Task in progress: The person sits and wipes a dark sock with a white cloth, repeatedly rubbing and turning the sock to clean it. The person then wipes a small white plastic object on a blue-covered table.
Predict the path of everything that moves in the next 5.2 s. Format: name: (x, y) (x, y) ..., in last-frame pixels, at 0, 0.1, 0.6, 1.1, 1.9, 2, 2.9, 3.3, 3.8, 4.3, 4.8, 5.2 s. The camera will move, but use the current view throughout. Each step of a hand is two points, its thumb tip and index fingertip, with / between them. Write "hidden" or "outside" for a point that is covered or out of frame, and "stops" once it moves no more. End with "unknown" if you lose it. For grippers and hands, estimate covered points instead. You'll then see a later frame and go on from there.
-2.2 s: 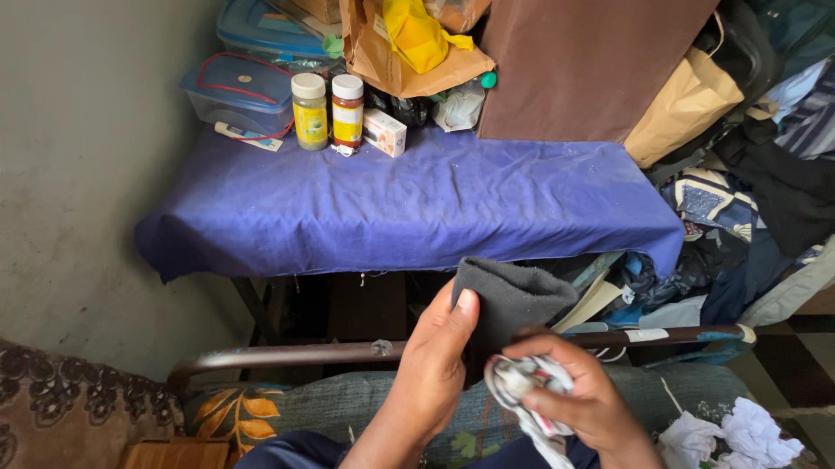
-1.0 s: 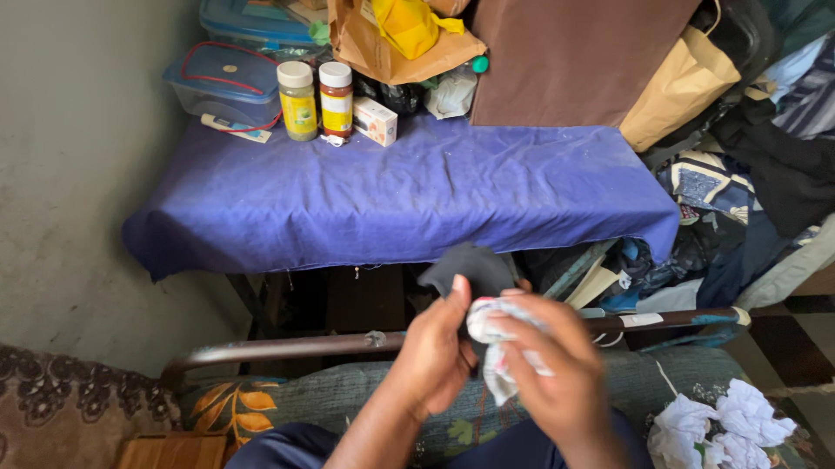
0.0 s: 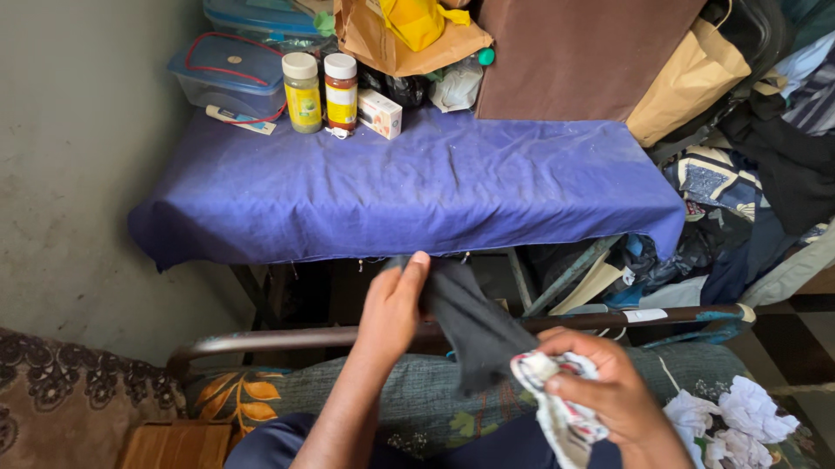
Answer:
dark grey sock: (467, 319) (464, 319) (493, 320) (475, 309) (509, 337) (503, 316) (508, 310) (515, 317) (494, 325) (499, 335) (498, 321) (508, 306)
white cloth with red stripes: (558, 401) (563, 403) (550, 384) (537, 401) (565, 302) (576, 314) (546, 364) (556, 366) (560, 372) (558, 395) (542, 393) (557, 390)
left hand: (423, 256)/(430, 293) (418, 254)/(440, 283) (470, 290)/(495, 291) (463, 295)/(470, 276) (484, 336)/(516, 281) (483, 331)/(520, 280) (517, 323)/(533, 308) (507, 320)/(525, 312) (487, 312)/(503, 297) (482, 294)/(506, 302) (472, 278)/(485, 291) (506, 308)/(510, 275)
right hand: (549, 391)/(536, 365) (557, 391)/(543, 362) (548, 361)/(543, 331) (531, 391)/(519, 370) (570, 282)/(573, 258) (577, 294)/(582, 273) (545, 295)/(547, 282) (574, 292)/(567, 288) (567, 293)/(561, 285) (552, 308)/(541, 315) (542, 316)/(538, 323) (562, 303)/(551, 305)

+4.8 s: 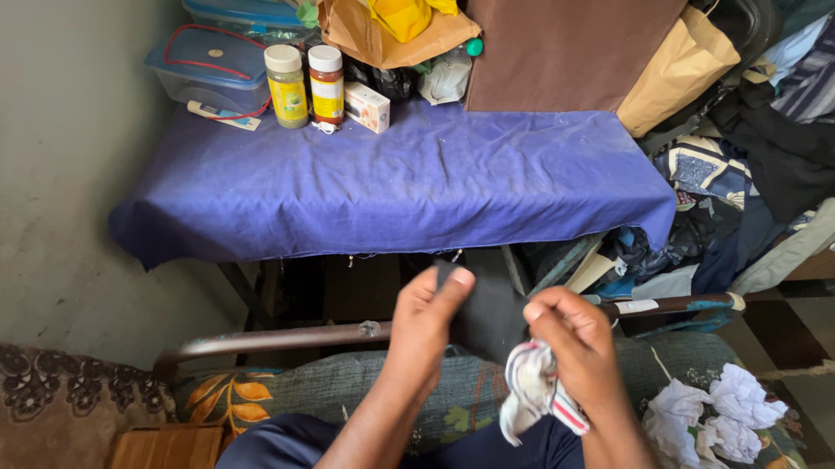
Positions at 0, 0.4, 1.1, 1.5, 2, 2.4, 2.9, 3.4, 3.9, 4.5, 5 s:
dark grey sock: (489, 317) (499, 301) (490, 290) (490, 291) (487, 289) (491, 301) (495, 323) (482, 314) (502, 339) (511, 332) (497, 331)
white cloth with red stripes: (535, 388) (549, 384) (539, 385) (534, 383) (549, 377) (548, 389) (550, 383) (545, 404) (557, 396) (566, 398) (555, 370)
left hand: (463, 273)/(475, 287) (497, 304)/(500, 270) (506, 316)/(480, 244) (510, 320)/(484, 244) (488, 299)/(472, 246) (459, 288)/(473, 252) (462, 273)/(469, 285) (448, 263)/(458, 268) (457, 277)/(504, 304) (506, 336)/(522, 310) (483, 291)/(511, 301)
right hand: (534, 310)/(530, 318) (555, 297)/(544, 299) (524, 329)/(526, 305) (523, 322)/(527, 306) (545, 304)/(547, 283) (550, 303)/(539, 310) (548, 301)/(546, 315) (516, 328)/(516, 336) (541, 317)/(521, 309) (547, 318)/(539, 277) (569, 296)/(568, 263)

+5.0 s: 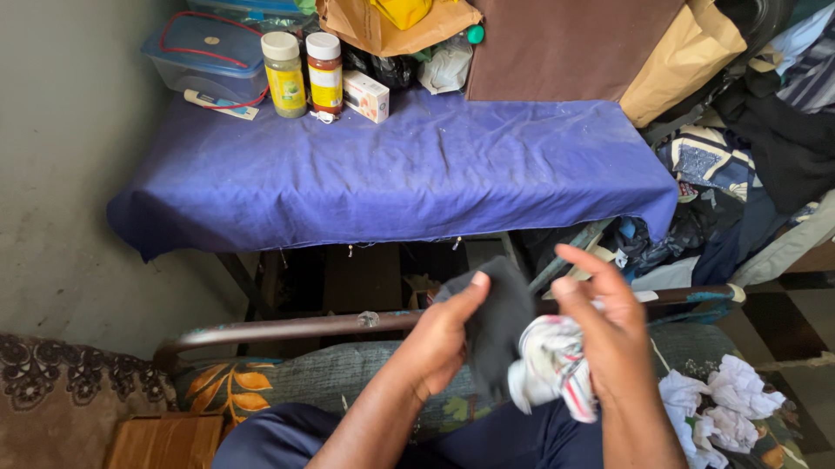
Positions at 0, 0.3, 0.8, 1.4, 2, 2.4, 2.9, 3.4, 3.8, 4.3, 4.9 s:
dark grey sock: (496, 323) (483, 302) (473, 290) (482, 288) (470, 295) (473, 295) (455, 282) (467, 279) (459, 283) (460, 276) (462, 274)
white cloth with red stripes: (553, 362) (536, 331) (511, 281) (518, 290) (549, 313) (519, 310) (494, 320) (500, 317) (552, 326) (514, 327) (543, 315)
left hand: (482, 283)/(510, 293) (463, 268)/(517, 280) (443, 260)/(501, 270) (447, 259)/(502, 265) (421, 251)/(484, 257) (438, 257)/(488, 259) (456, 264)/(484, 269) (444, 262)/(488, 272) (431, 251)/(465, 250) (425, 251)/(471, 239) (443, 267)/(470, 247)
right hand: (569, 288)/(568, 254) (573, 292)/(584, 285) (512, 291)/(521, 264) (524, 298)/(524, 271) (552, 312)/(553, 284) (525, 322)/(524, 297) (508, 326)/(511, 295) (506, 321)/(508, 295) (543, 317)/(552, 292) (521, 325)/(524, 299) (538, 307)/(548, 276)

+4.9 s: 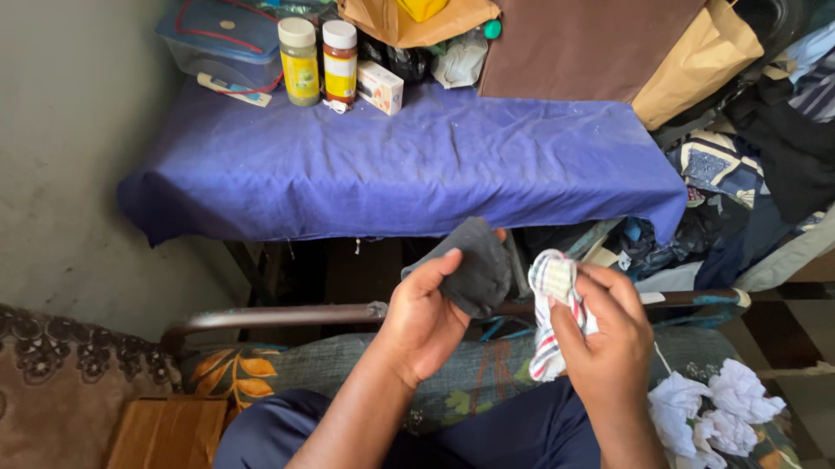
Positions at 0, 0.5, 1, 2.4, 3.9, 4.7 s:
dark grey sock: (475, 267) (491, 278) (480, 270) (498, 335) (509, 315) (494, 263)
white cloth with red stripes: (555, 310) (560, 293) (558, 352) (600, 339) (572, 271) (505, 315)
left hand: (456, 259)/(483, 240) (486, 298)/(483, 306) (457, 261)/(490, 237) (502, 287)/(491, 292) (496, 284)/(528, 274) (456, 250)/(513, 264)
right hand: (549, 302)/(561, 272) (555, 293)/(563, 263) (556, 338)/(555, 297) (606, 325)/(593, 285) (578, 271)/(583, 241) (518, 322)/(524, 294)

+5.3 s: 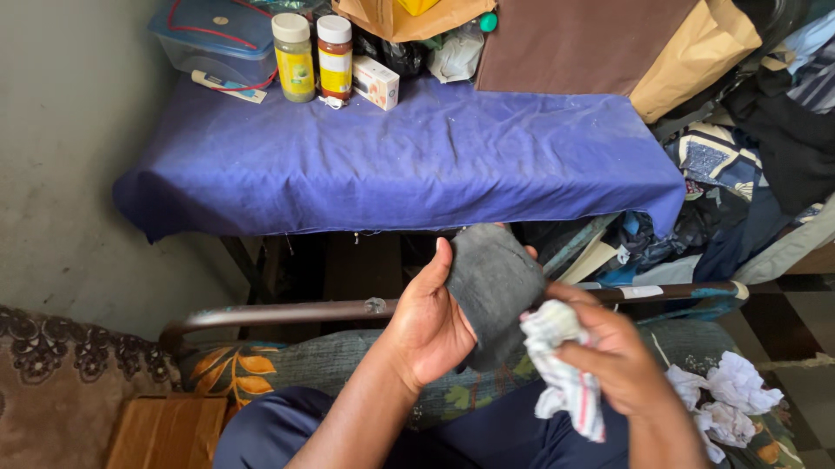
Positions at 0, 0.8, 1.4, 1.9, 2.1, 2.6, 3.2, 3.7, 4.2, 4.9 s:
dark grey sock: (493, 289) (490, 280) (507, 276) (493, 286) (499, 299) (491, 293) (475, 249) (483, 285) (457, 257) (480, 285)
white cloth with red stripes: (564, 362) (579, 308) (512, 315) (530, 307) (544, 287) (568, 328) (487, 284) (535, 276) (474, 298) (529, 281)
left hand: (437, 231)/(508, 229) (479, 260)/(518, 266) (480, 269)/(533, 275) (459, 257)/(518, 264) (457, 259)/(518, 264) (439, 246)/(514, 249) (440, 249)/(501, 260) (451, 251)/(503, 258) (429, 243)/(484, 243) (442, 252)/(485, 255)
right hand: (563, 352)/(543, 314) (569, 296)/(570, 274) (532, 315)/(531, 287) (548, 316)/(534, 281) (557, 296)/(541, 267) (603, 264)/(560, 295) (473, 298)/(485, 274) (532, 292)/(543, 261) (479, 310)/(482, 275) (523, 286)/(527, 259)

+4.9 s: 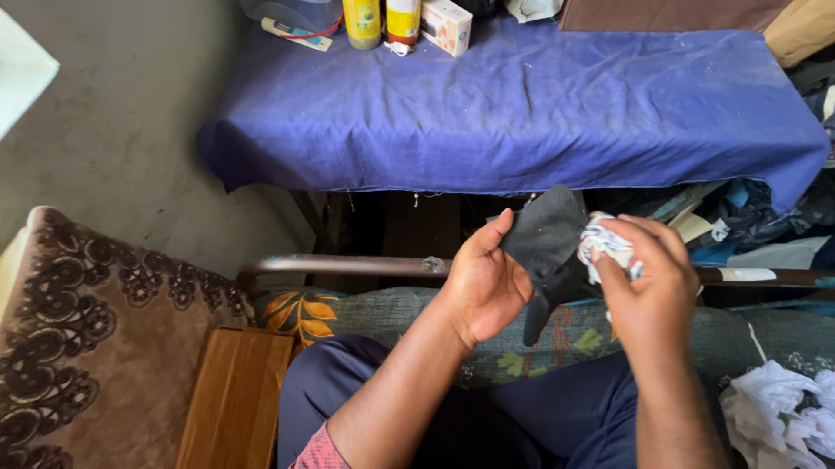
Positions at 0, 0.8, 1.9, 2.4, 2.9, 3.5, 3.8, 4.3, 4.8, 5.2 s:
dark grey sock: (548, 248) (535, 242) (548, 238) (584, 257) (550, 236) (546, 264) (561, 272) (601, 289) (612, 300) (572, 290)
white cloth with red stripes: (607, 248) (574, 314) (581, 253) (645, 249) (570, 273) (572, 277) (610, 257) (659, 234) (651, 239) (627, 265)
left hand: (508, 209)/(556, 215) (482, 188)/(568, 205) (566, 274)/(589, 257) (571, 288)/(596, 268) (519, 212)/(586, 225) (522, 216)/(585, 237) (567, 253)/(578, 262) (593, 303)/(613, 286) (603, 323)/(631, 307) (584, 287)/(606, 276)
right hand: (599, 253)/(607, 222) (579, 330)/(569, 282) (610, 281)/(604, 241) (650, 273)/(632, 234) (597, 295)/(587, 259) (571, 288)/(566, 252) (607, 261)/(620, 226) (643, 231)/(669, 200) (647, 246)/(657, 214) (642, 282)/(660, 242)

